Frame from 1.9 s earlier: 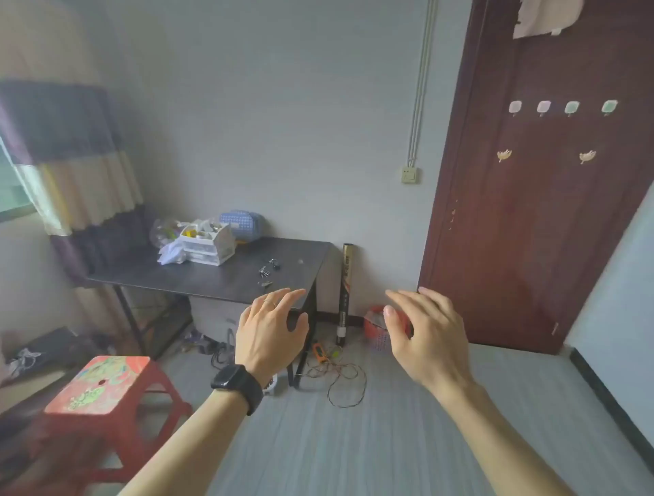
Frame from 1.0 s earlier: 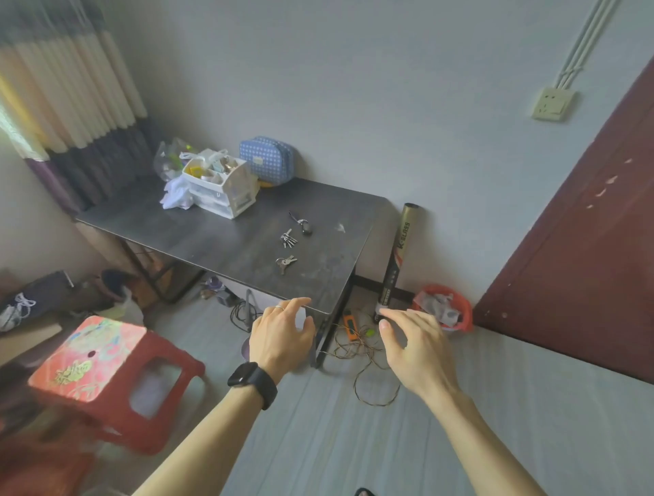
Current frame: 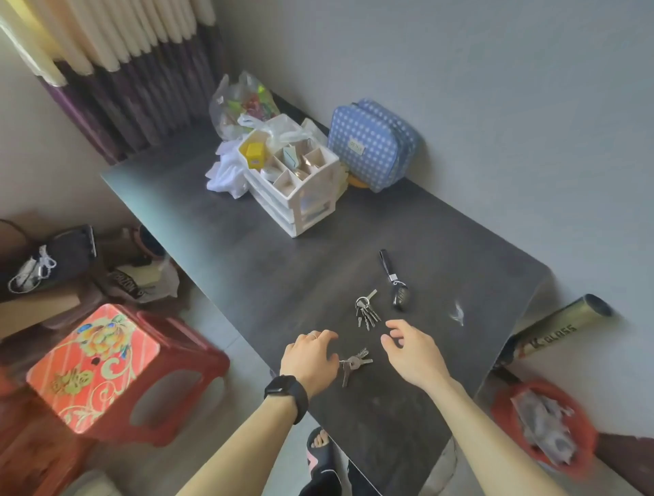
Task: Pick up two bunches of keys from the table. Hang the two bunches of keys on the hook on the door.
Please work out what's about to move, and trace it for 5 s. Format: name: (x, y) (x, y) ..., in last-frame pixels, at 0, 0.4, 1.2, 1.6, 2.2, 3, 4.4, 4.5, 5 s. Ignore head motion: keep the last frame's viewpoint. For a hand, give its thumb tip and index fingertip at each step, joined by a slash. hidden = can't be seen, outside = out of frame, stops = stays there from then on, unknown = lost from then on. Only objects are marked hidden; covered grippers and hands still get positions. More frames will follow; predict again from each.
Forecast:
small bunch of silver keys: (355, 364) (355, 361) (409, 305) outside hidden hidden hidden hidden hidden
larger bunch of keys with black-headed key: (366, 310) (364, 310) (435, 327) outside hidden hidden hidden hidden hidden
left hand: (334, 352)/(336, 333) (342, 357)/(341, 347) (409, 301)/(409, 305) outside unknown
right hand: (385, 336)/(385, 325) (364, 294)/(370, 303) (446, 329)/(445, 330) outside unknown

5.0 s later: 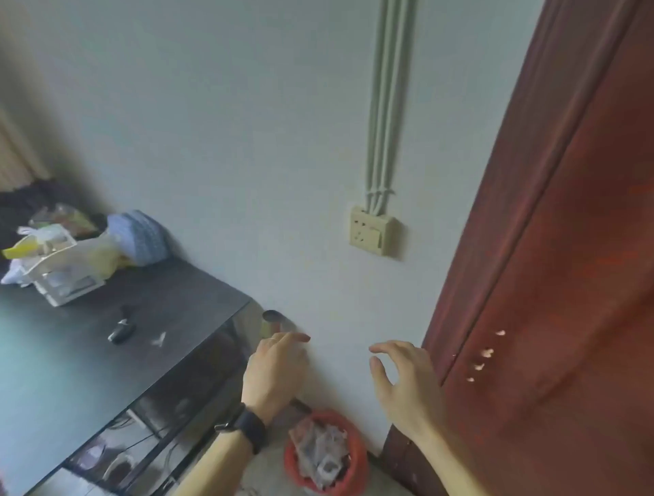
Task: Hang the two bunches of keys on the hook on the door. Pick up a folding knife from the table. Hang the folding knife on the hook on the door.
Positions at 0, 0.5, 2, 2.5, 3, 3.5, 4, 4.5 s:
black folding knife with strap: (122, 327) (122, 327) (127, 327) (144, 328) (223, 365) (432, 460) outside outside
left hand: (302, 350)/(311, 337) (77, 376)/(87, 363) (96, 361)/(85, 354) (120, 337)/(131, 343) (220, 330)/(225, 332) (460, 456)/(466, 453) outside outside
right hand: (374, 363)/(368, 352) (148, 361)/(147, 348) (122, 332)/(132, 330) (141, 322)/(135, 332) (204, 375)/(215, 370) (431, 477)/(444, 457) outside outside

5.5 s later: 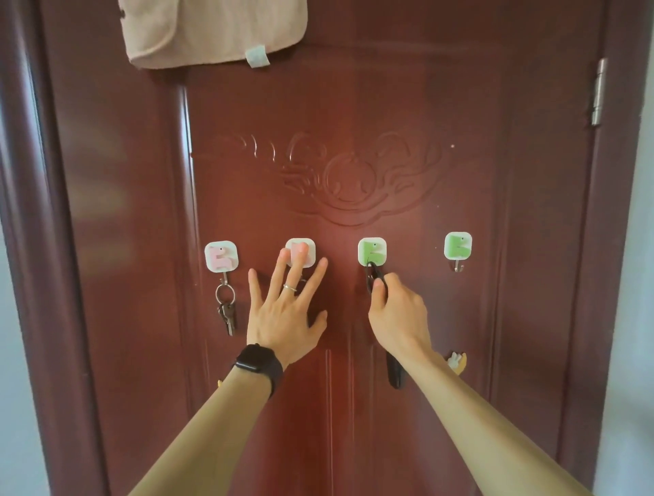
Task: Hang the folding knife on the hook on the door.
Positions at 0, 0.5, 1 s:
right hand: (382, 280)/(382, 297) (388, 283)/(388, 299) (377, 327)/(386, 312)

